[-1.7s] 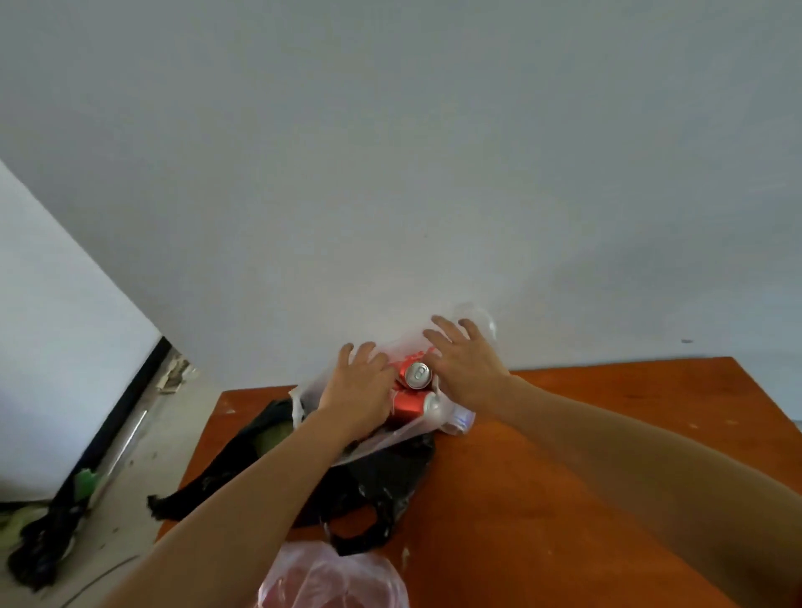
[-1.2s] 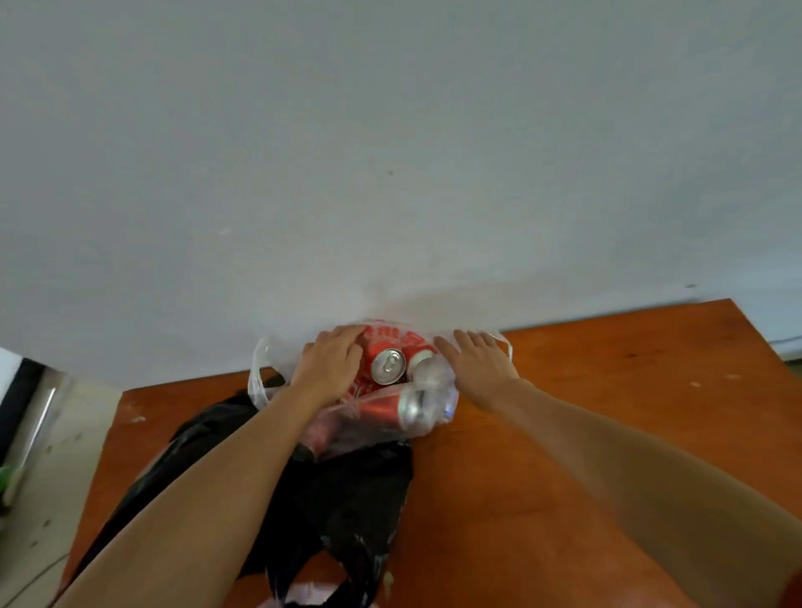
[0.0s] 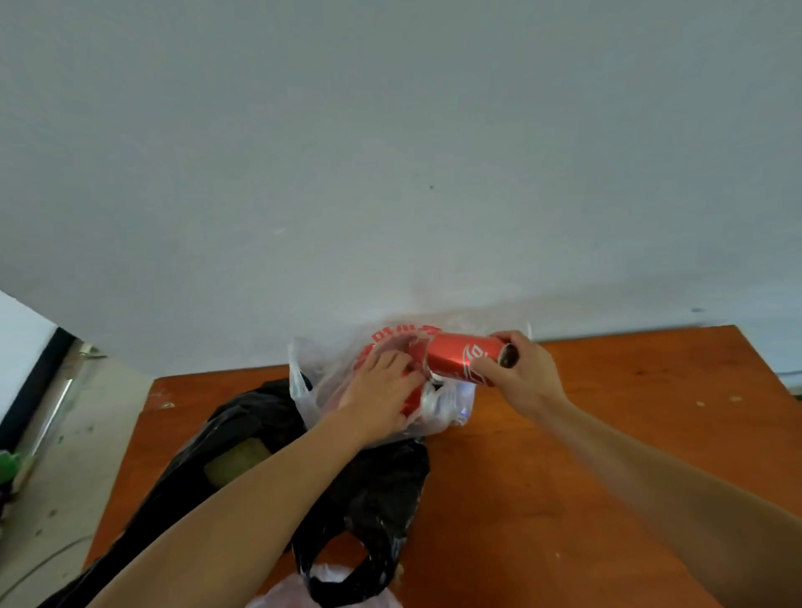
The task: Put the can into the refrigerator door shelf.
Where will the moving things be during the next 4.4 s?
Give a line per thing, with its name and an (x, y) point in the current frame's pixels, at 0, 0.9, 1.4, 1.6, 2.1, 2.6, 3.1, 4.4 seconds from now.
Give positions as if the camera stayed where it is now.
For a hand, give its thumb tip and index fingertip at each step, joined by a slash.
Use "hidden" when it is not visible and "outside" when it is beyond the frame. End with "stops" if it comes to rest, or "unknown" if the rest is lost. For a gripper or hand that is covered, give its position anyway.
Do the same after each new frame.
red cola can: (470, 357) (506, 438) (586, 550) outside hidden hidden hidden hidden
red cola can: (411, 397) (394, 424) (479, 559) outside hidden hidden hidden hidden
left hand: (413, 407)/(422, 376) (400, 434)/(399, 387) (485, 556)/(495, 490) outside unknown
right hand: (469, 361)/(489, 337) (494, 459)/(508, 412) (577, 596)/(601, 526) outside unknown

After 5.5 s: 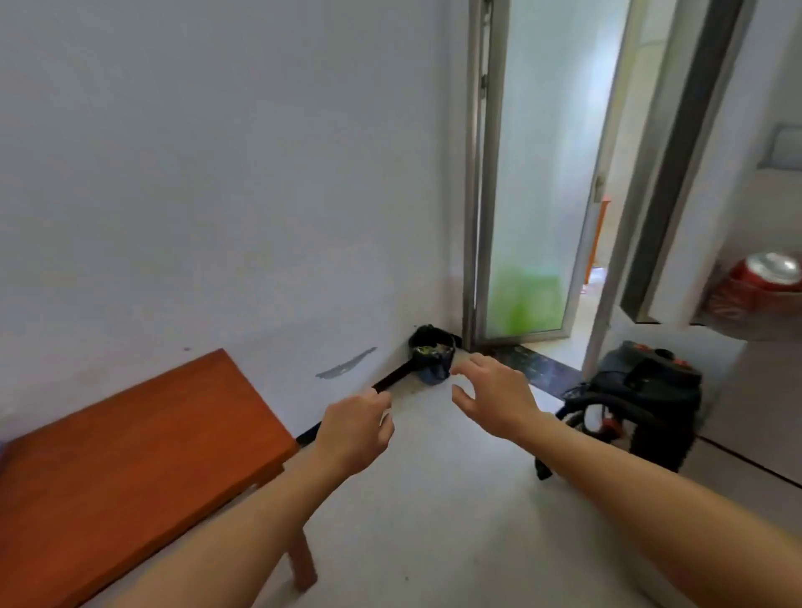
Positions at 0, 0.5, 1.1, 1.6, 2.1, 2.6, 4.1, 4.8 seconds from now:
left hand: (390, 410)/(386, 409) (70, 483)/(73, 483) outside outside outside outside outside outside
right hand: (451, 385)/(450, 368) (159, 430)/(159, 415) outside outside outside outside outside outside

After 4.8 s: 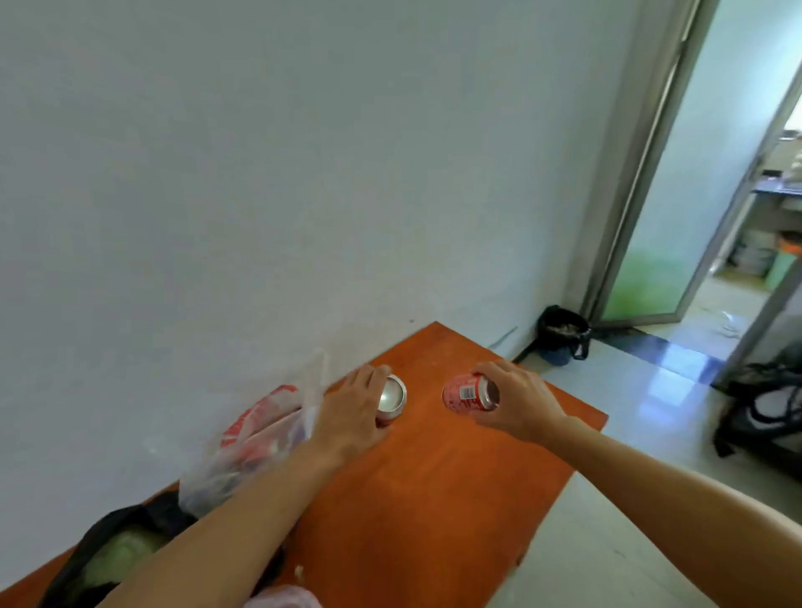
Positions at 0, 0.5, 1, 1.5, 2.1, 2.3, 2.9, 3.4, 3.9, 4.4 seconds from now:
red cola can: (470, 394) outside outside outside hidden hidden hidden hidden hidden hidden
red cola can: (390, 397) outside outside outside hidden hidden hidden hidden hidden hidden
left hand: (397, 423)/(389, 365) outside outside outside outside unknown
right hand: (470, 417)/(471, 372) outside outside outside unknown

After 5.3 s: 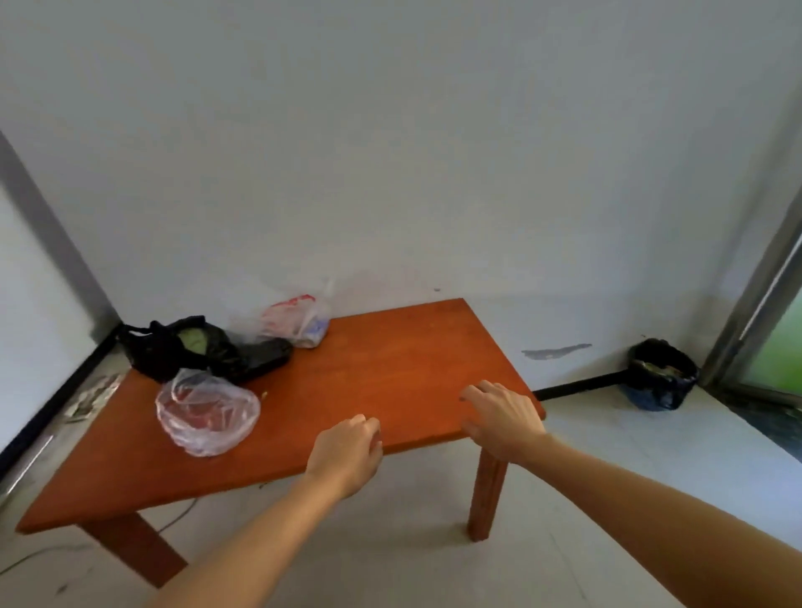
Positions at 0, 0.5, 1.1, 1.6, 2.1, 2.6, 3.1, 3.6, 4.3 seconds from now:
red cola can: hidden (279, 323) (279, 323) (279, 323) (288, 331) (291, 338) (290, 323) (283, 314) (350, 285)
blue drink can: (313, 330) (313, 330) (313, 330) (312, 326) (311, 323) (309, 338) (317, 328) (325, 322) (408, 303)
clear plastic bag with red print: (292, 320) (292, 320) (292, 320) (276, 322) (289, 309) stops
left hand: (383, 434)/(379, 435) (290, 365)/(289, 362) (257, 306)/(261, 301) (272, 335)/(276, 336) (280, 331)/(291, 319) (282, 340)/(293, 326) (293, 329)/(292, 312) (287, 320)/(287, 303) (353, 297)/(361, 271)
right hand: (459, 412)/(457, 391) (348, 346)/(344, 333) (298, 306)/(300, 302) (298, 321)/(297, 321) (302, 313)/(312, 317) (314, 334)/(301, 326) (311, 332)/(312, 312) (310, 321)/(329, 309) (390, 304)/(409, 286)

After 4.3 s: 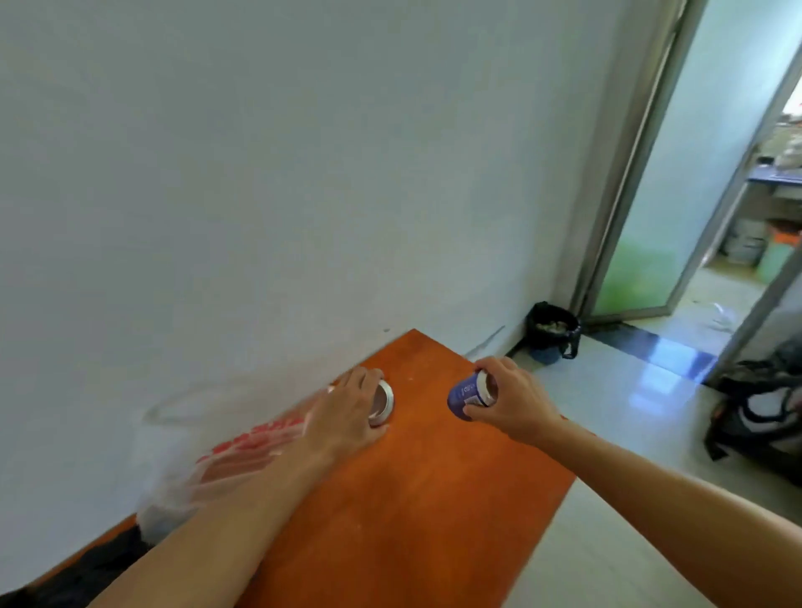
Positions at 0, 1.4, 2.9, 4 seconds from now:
red cola can: (378, 402) outside hidden hidden
left hand: (393, 422)/(383, 371) outside unknown

